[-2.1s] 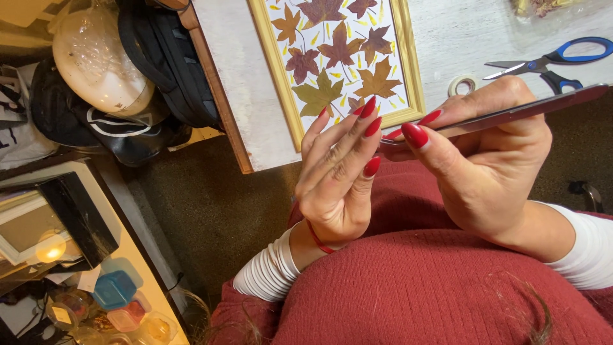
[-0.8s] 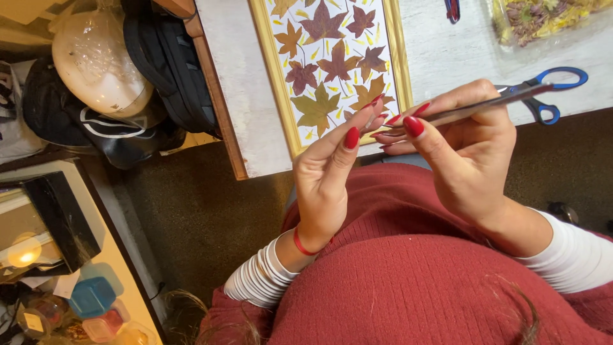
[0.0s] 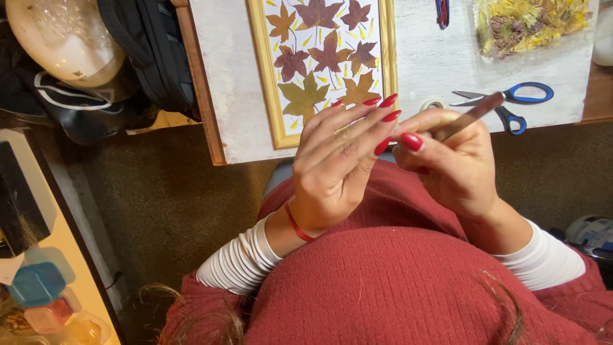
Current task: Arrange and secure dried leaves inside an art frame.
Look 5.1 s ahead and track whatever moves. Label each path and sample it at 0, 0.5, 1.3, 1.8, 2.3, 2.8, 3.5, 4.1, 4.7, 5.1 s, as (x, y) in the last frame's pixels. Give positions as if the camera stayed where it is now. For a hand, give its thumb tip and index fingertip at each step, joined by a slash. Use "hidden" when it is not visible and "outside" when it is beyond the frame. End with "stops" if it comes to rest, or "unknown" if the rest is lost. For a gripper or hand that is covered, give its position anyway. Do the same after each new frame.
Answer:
metal tweezers: (454, 126) (457, 132) (468, 131) (469, 142) (472, 145) (475, 148) (460, 140) (461, 140) (456, 139) (453, 134)
left hand: (375, 142)/(388, 117) (374, 138)/(384, 124) (387, 140)/(397, 124) (388, 143)/(401, 118) (387, 144)/(396, 117) (384, 149)/(397, 119) (379, 143)/(388, 122) (380, 145)/(390, 117) (376, 140)/(382, 118) (373, 138)/(380, 119)
right hand: (418, 141)/(403, 138) (401, 140)/(396, 132) (413, 135)/(407, 133) (413, 142)/(408, 141) (415, 144)/(407, 139) (412, 141)/(408, 137) (406, 133)/(401, 131) (408, 137)/(403, 133) (401, 134)/(400, 131) (399, 133)/(396, 122)

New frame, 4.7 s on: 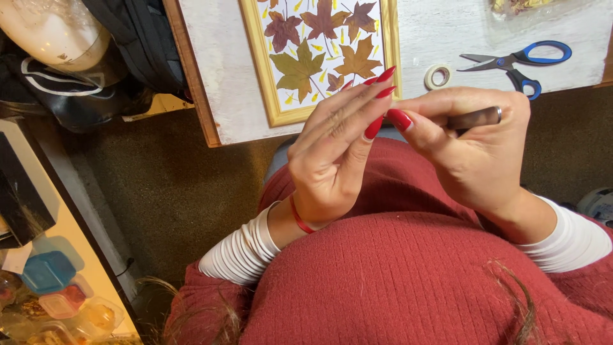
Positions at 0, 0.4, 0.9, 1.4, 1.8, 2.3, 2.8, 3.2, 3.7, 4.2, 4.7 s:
metal tweezers: (465, 121) (461, 115) (471, 108) (427, 128) (426, 125) (418, 123) (474, 86) (471, 14) (539, 8) (450, 33) (440, 30)
small piece of tape: hidden (386, 114) (373, 85) (370, 85) (371, 84) (369, 81) hidden hidden hidden hidden hidden
left hand: (376, 124)/(382, 99) (372, 121)/(380, 100) (348, 101)/(371, 80) (349, 98)/(367, 80) (355, 101)/(372, 81) (354, 101)/(367, 77) (342, 101)/(369, 76) (313, 92)/(343, 73) (312, 101)/(359, 86) (300, 104)/(362, 96) (289, 97)/(359, 89)
right hand: (403, 116)/(401, 113) (400, 115)/(398, 103) (397, 100)/(410, 94) (374, 97)/(384, 79) (378, 89)/(384, 79) (376, 86)/(382, 79) (416, 71)/(417, 66) (454, 28)/(451, 26) outside/(505, 19) (427, 58)/(443, 1) (404, 62)/(428, 43)

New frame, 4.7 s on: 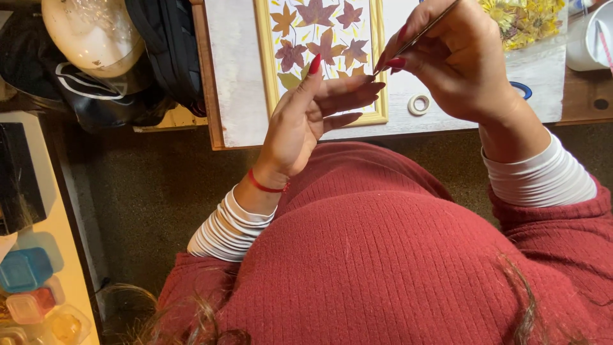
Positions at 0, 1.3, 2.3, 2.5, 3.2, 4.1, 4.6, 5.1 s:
metal tweezers: (420, 34) (390, 36) (384, 51) (395, 46) (368, 48) (369, 43) (363, 57) (356, 64)
small piece of tape: hidden hidden hidden hidden hidden (345, 71) (344, 83) (337, 88)
left hand: (311, 70)/(361, 79) (263, 63)/(336, 73) (262, 66)/(338, 77) (256, 68)/(331, 77) (254, 67)/(328, 74) (286, 88)/(286, 85) (290, 75)/(287, 72) (292, 73)/(289, 72)
right hand: (395, 59)/(411, 41) (380, 51)/(389, 38) (371, 71)/(377, 59) (370, 69)/(379, 56) (352, 64)/(354, 54) (360, 59)/(365, 47) (358, 64)/(367, 52) (350, 72)/(359, 60)

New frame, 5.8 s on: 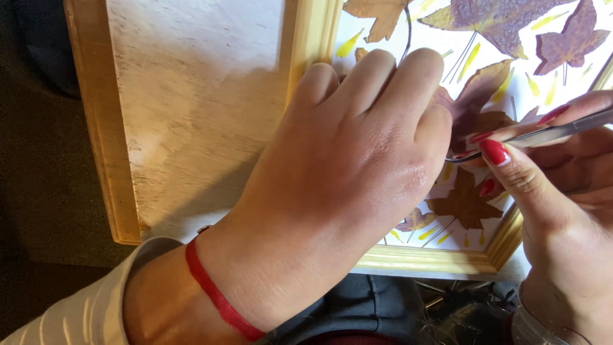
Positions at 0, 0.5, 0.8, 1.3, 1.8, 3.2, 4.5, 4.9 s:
metal tweezers: (541, 136) (539, 131) (532, 128) (523, 131) (516, 141) (513, 146) (535, 177) (535, 178)
green dried maple leaf: hidden hidden hidden (414, 182) (404, 171) (369, 169) (378, 176) (378, 176)
left hand: (416, 133)/(404, 132) (424, 156)/(410, 154) (426, 180)/(411, 175) (403, 208)/(383, 205) (404, 200)/(403, 187) (390, 231)/(386, 187) (411, 256)/(401, 179) (395, 218)/(413, 170)
right hand: (497, 146)/(516, 129) (478, 145)/(510, 124) (467, 146)/(519, 116) (463, 149)/(512, 112) (459, 161)/(511, 123) (459, 165)/(508, 129) (499, 184)/(540, 164) (501, 185)/(541, 170)

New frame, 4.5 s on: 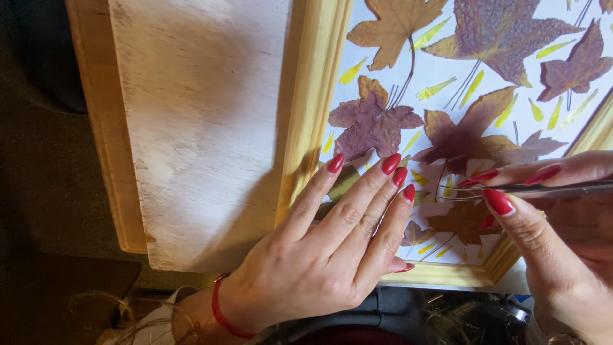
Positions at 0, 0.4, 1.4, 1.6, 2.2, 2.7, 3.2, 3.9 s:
metal tweezers: (536, 191) (536, 192) (461, 269) (425, 250) (400, 233) (411, 244) (414, 268) (407, 257)
left hand: (409, 269)/(399, 193) (393, 232)/(412, 185) (408, 279)/(384, 219) (404, 282)/(380, 216) (379, 254)/(376, 212) (381, 256)/(376, 213) (379, 255)/(379, 214) (380, 263)/(380, 207)
right hand: (500, 197)/(542, 178) (502, 197)/(543, 183) (434, 255)/(448, 244) (407, 242)/(431, 241) (407, 241)/(404, 194) (414, 252)/(417, 213) (406, 263)/(417, 242) (401, 255)/(409, 225)

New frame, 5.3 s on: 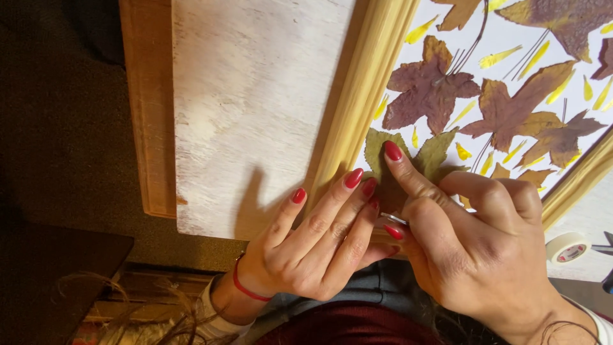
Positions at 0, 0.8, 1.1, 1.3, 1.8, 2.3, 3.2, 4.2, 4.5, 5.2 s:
metal tweezers: (395, 219) (379, 207) (478, 220) (549, 266) (479, 288) (487, 285) (478, 271) (547, 237) outside outside
white tape roll: (568, 249) (568, 249) (568, 249) (568, 249) (568, 249) (568, 249) (568, 249) (540, 233) outside outside
left hand: (387, 246)/(365, 197) (380, 244)/(357, 204) (374, 246)/(365, 200) (369, 258)/(365, 211) (353, 238)/(363, 217) (328, 254)/(367, 233) (377, 222)/(445, 132) outside/(447, 342) outside outside
right hand: (400, 218)/(407, 190) (377, 210)/(399, 189) (444, 226)/(444, 206) (514, 257)/(504, 259) (464, 293)/(473, 298) (477, 288)/(472, 287) (469, 272)/(465, 274) (521, 242)/(538, 234) outside outside

